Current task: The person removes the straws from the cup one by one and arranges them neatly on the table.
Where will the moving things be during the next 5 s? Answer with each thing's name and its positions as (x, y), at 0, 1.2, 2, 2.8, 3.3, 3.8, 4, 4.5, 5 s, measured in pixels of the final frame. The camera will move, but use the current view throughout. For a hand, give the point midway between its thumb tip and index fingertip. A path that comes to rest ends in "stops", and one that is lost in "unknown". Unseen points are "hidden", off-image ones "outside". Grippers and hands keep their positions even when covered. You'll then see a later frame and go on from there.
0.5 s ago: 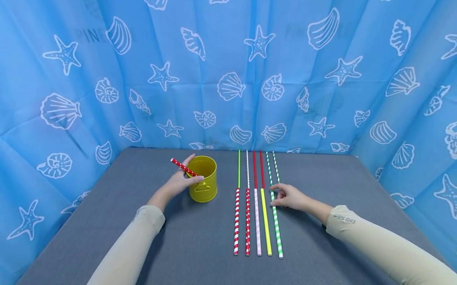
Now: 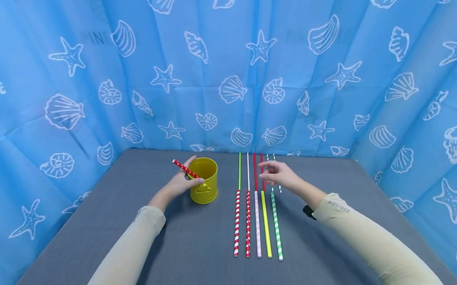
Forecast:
red straw with white dots: (191, 173) (191, 173) (192, 172) (210, 171) (222, 160) (241, 150) (249, 156) (262, 168) (276, 177)
right hand: (263, 172) (189, 161) (184, 164) (213, 155) (236, 141) (261, 128) (267, 130) (273, 144) (282, 153)

